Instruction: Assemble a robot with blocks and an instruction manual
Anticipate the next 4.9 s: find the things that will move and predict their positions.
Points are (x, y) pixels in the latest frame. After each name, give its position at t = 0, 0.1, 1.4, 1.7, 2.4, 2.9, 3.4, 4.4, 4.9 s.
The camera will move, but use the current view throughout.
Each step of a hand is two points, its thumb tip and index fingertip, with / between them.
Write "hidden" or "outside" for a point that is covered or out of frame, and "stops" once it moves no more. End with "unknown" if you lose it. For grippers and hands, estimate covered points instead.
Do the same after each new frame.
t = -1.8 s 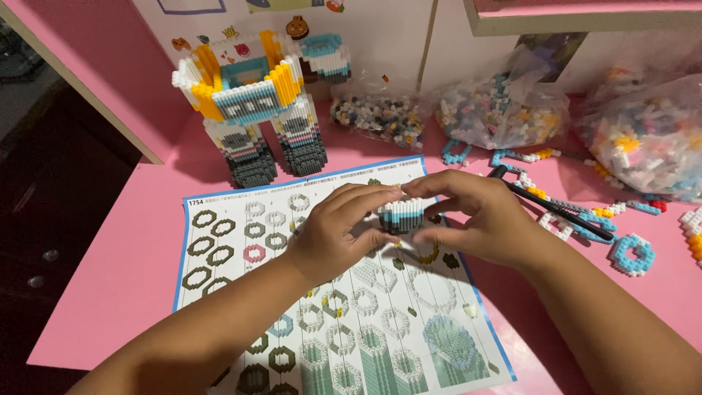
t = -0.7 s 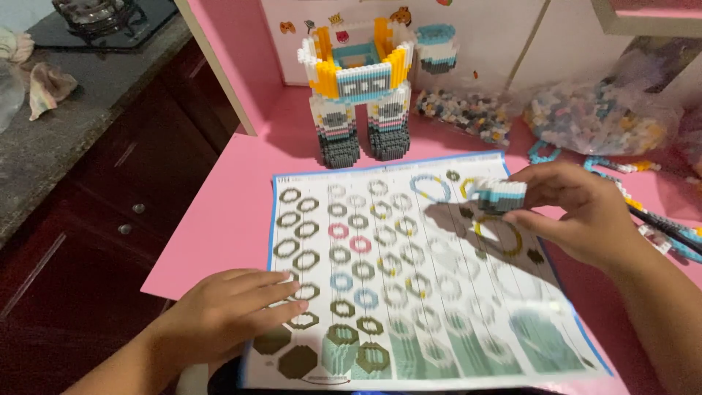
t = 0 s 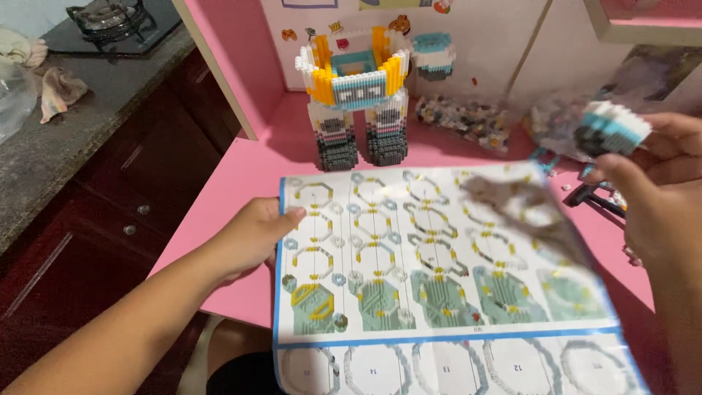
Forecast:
small white, blue and gray block arm piece: (610, 129) (578, 146) (518, 223) (515, 221) (503, 218) (503, 218) (504, 220) stops
blue-bordered instruction sheet: (439, 287) (436, 286) (421, 255) stops
left hand: (302, 211)/(316, 223) (310, 217)/(325, 228) (384, 180)/(394, 187) (371, 159)/(389, 174) (354, 139)/(365, 184) (349, 141)/(370, 186) (350, 142)/(375, 185) (365, 187)/(368, 187) (370, 192)/(356, 213)
right hand: (605, 153)/(641, 124) (571, 182)/(606, 140) (536, 244)/(529, 210) (526, 247)/(526, 208) (516, 246)/(514, 207) (515, 242)/(514, 211) (517, 243)/(514, 206) (517, 246)/(511, 207) (518, 248)/(518, 210)

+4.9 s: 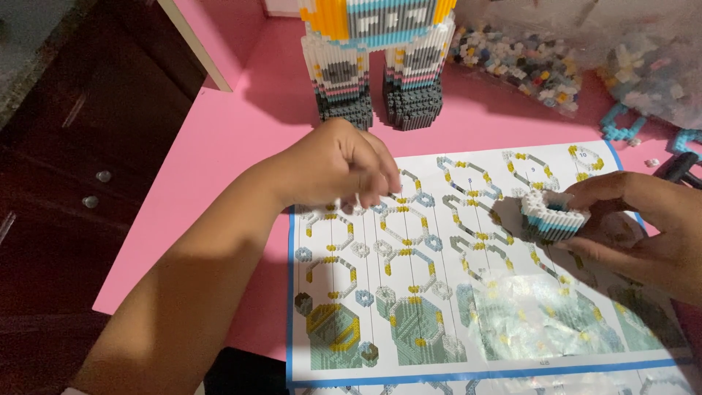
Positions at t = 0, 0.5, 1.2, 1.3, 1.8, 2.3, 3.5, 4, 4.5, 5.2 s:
left hand: (396, 183)/(370, 206) (399, 210)/(396, 197) (410, 197)/(411, 187) (409, 196)/(411, 186) (404, 190)/(408, 183) stops
right hand: (569, 245)/(575, 198) (567, 246)/(557, 204) (558, 247)/(554, 207) (558, 249)/(551, 207) (564, 249)/(561, 201) (562, 248)/(560, 200) (568, 247)/(560, 196) (566, 247)/(557, 195) (572, 245)/(558, 194) (572, 248)/(566, 190)

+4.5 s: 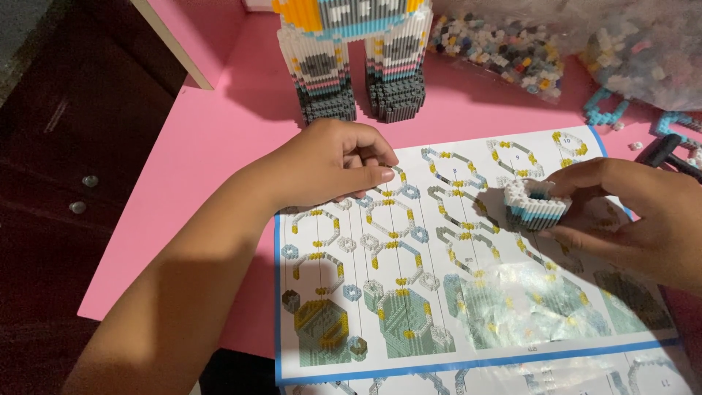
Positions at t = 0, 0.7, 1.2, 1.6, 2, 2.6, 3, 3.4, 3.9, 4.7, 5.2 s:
right hand: (561, 233)/(545, 182) (561, 237)/(553, 178) (561, 238)/(548, 178) (556, 236)/(543, 185) (559, 238)/(546, 184) (553, 240)/(554, 190) (553, 241)/(548, 194) (547, 247)/(531, 182) (538, 250)/(519, 197) (541, 249)/(523, 190) (541, 250)/(525, 189)

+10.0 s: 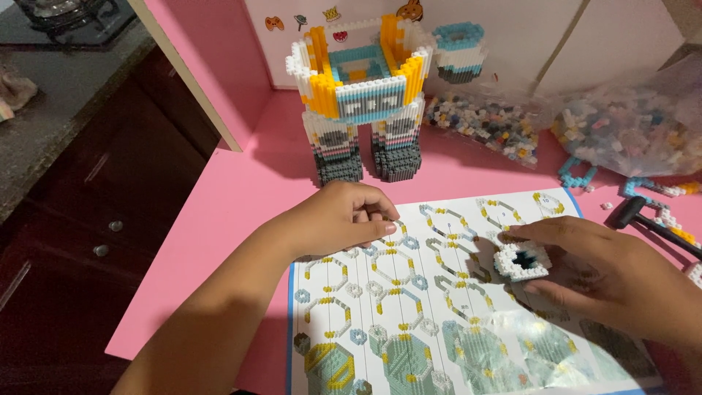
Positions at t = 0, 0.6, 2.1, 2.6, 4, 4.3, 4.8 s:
white and yellow block ring with attached arm: (361, 49) (361, 49) (361, 49) (361, 49) (356, 67) (372, 73) (369, 75)
left hand: (392, 231)/(395, 228) (393, 231)/(396, 228) (391, 231)/(396, 227) (403, 225)/(410, 204) (383, 120)/(306, 38) (376, 130)/(311, 46) (369, 133)/(309, 43)
right hand: (531, 289)/(507, 236) (532, 290)/(508, 236) (531, 289)/(507, 236) (550, 285)/(545, 203) (393, 92)/(390, 96) (450, 22)/outside (450, 107)/(434, 62)

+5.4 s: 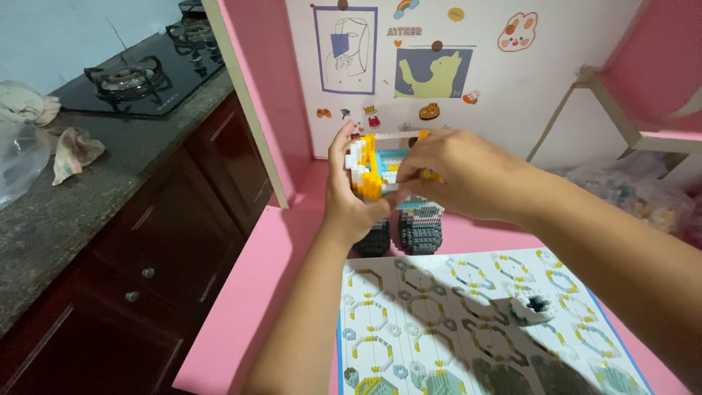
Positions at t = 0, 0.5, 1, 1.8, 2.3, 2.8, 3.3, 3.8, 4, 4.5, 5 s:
white and yellow block ring with attached arm: (396, 154) (397, 155) (396, 155) (397, 151) (423, 117) (506, 146) (558, 202) (476, 242) (464, 244) (462, 243) (464, 195)
left hand: (403, 197)/(346, 125) (408, 199)/(357, 135) (406, 201)/(353, 131) (405, 202)/(354, 134) (402, 200)/(345, 132) (362, 183)/(305, 136) (437, 203)/(450, 187) (461, 230)/(482, 214) (447, 238)/(469, 218) (429, 240)/(485, 215) (481, 258)/(462, 230)
right hand: (407, 186)/(406, 184) (407, 183)/(407, 185) (398, 196)/(399, 192) (409, 162)/(409, 163) (433, 124)/(428, 126) (588, 133)/(567, 154) (609, 238)/(588, 230) (482, 296)/(469, 274) (506, 301)/(506, 245) (542, 274)/(517, 253) (506, 265)/(502, 251)

